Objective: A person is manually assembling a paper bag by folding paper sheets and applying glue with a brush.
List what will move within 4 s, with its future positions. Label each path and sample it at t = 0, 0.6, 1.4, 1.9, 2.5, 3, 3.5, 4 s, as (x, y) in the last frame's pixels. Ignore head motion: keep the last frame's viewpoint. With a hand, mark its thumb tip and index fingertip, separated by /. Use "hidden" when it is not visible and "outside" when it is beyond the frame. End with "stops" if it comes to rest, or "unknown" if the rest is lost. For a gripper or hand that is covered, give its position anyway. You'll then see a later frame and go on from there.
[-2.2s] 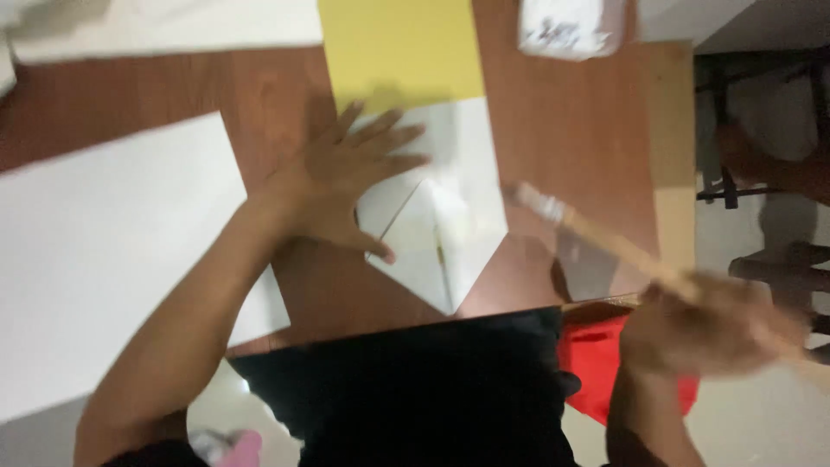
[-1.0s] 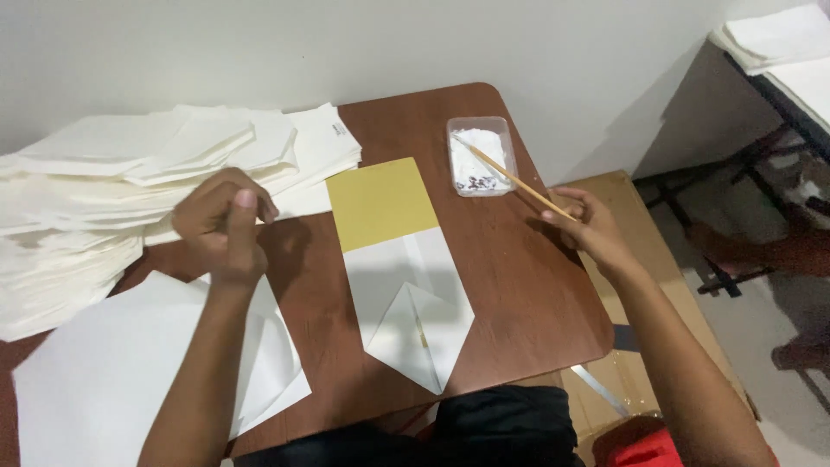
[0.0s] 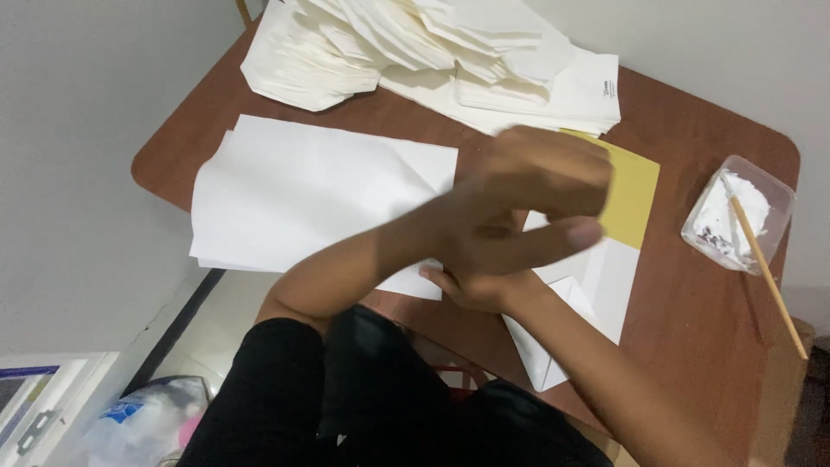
left hand: (595, 226)/(540, 227) (478, 255)/(467, 255) (550, 288)/(549, 284) (557, 283)/(558, 282) (561, 283)/(564, 285) (562, 283)/(571, 283) stops
right hand: (425, 275)/(439, 268) (502, 243)/(492, 226) (603, 319)/(610, 304) (607, 309)/(608, 305) (607, 307)/(609, 297) (603, 300)/(610, 297) (604, 295)/(604, 289) (617, 309)/(614, 299)

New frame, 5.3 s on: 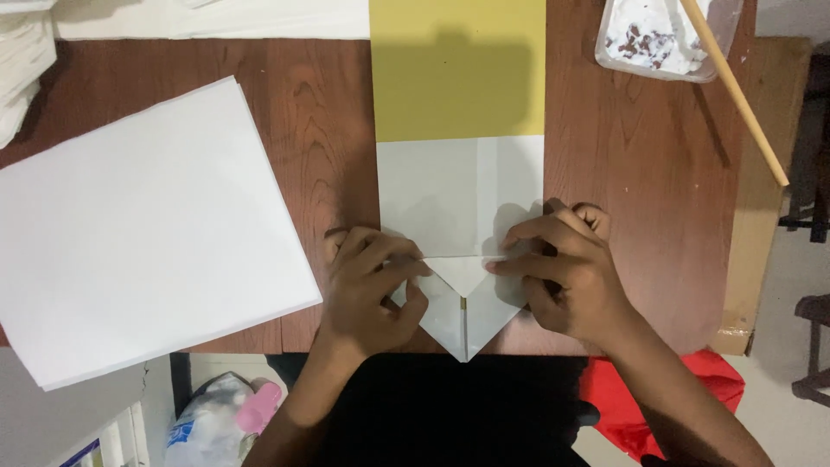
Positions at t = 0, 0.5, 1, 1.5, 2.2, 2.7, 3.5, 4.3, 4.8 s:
wooden glue brush: (729, 78) (729, 78) (729, 78) (729, 78) (729, 78) (729, 78) (729, 78) (728, 114) (766, 95)
white paper bag with yellow insert: (460, 166) (462, 177) (461, 189) (455, 194) (453, 195) (453, 198) (452, 230) (443, 289) (457, 259)
left hand: (410, 276)/(426, 278) (428, 281)/(435, 275) (436, 324)/(438, 285) (432, 313)/(434, 279) (449, 367)/(459, 304) (447, 374)/(456, 299) (452, 366)/(447, 305) (462, 403)/(429, 360) (457, 356)/(447, 299)
right hand: (527, 259)/(500, 273) (528, 270)/(498, 279) (460, 348)/(458, 293) (463, 357)/(462, 305) (471, 363)/(469, 317) (478, 350)/(482, 296) (731, 328)/(728, 282) (774, 198)/(817, 169) outside

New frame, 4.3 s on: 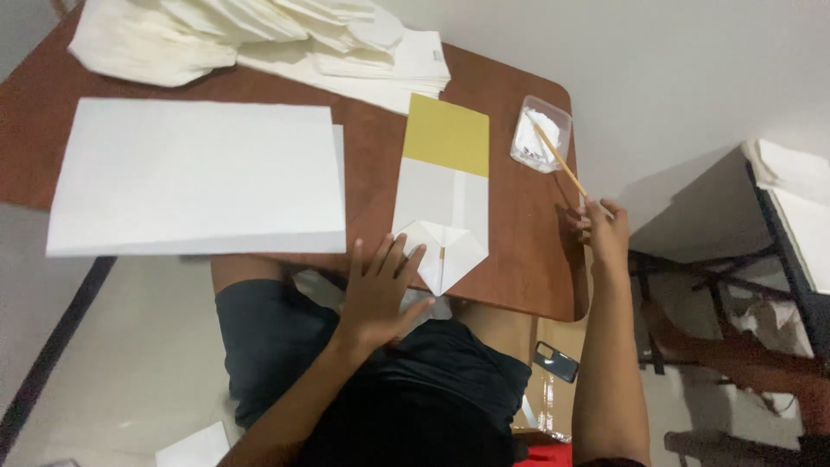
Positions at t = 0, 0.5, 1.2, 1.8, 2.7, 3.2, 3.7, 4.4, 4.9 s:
wooden glue brush: (563, 165) (569, 136) (598, 132) (608, 138) (577, 273) (557, 233) (579, 261) (574, 259) (541, 203)
white paper bag with yellow insert: (444, 189) (455, 170) (474, 140) (467, 132) (461, 140) stops
left hand: (435, 300)/(423, 248) (435, 265)/(434, 226) (435, 237)/(438, 218) stops
right hand: (587, 200)/(603, 203) (593, 156)/(592, 145) (632, 153)/(627, 162) (657, 167)/(646, 178) (667, 341)/(674, 337) (644, 320)/(624, 299) (665, 310)/(658, 316) (664, 334)/(663, 325) (627, 293)/(599, 262)

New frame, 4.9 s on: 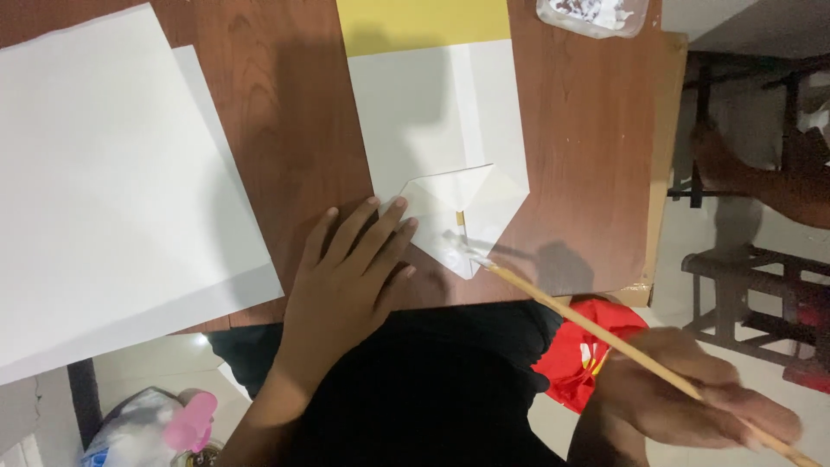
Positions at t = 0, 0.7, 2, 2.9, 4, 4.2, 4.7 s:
wooden glue brush: (629, 352) (637, 353) outside (669, 22) (650, 25) stops
white paper bag with yellow insert: (434, 88) (437, 90) (460, 93) (458, 87) (442, 98) (441, 99) (429, 104)
left hand: (410, 266)/(412, 222) (412, 266)/(414, 223) (423, 276)/(426, 228) (431, 271)/(435, 222) (424, 232)/(439, 216) (428, 222)/(443, 212) (420, 215)/(449, 211)
right hand: (750, 400)/(729, 433) (748, 386)/(734, 406) outside (728, 118)/(755, 90) (479, 281)/(487, 289) (480, 283)/(483, 276) (468, 290)/(477, 285)

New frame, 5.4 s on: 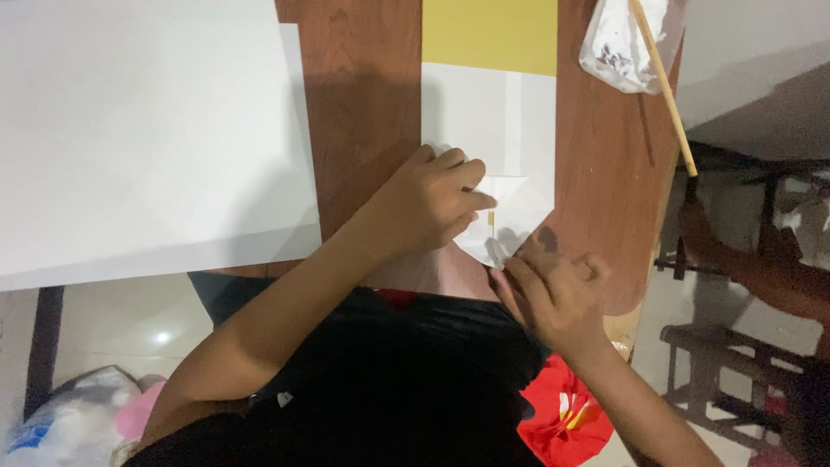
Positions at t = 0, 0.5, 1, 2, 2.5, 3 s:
white paper bag with yellow insert: (489, 106) (491, 106) (495, 103) (499, 98) stops
right hand: (500, 270)/(508, 257) (504, 274)/(508, 267) (501, 271)/(501, 268) (507, 261)/(506, 267) (514, 251)/(517, 238) (514, 218)/(511, 215)

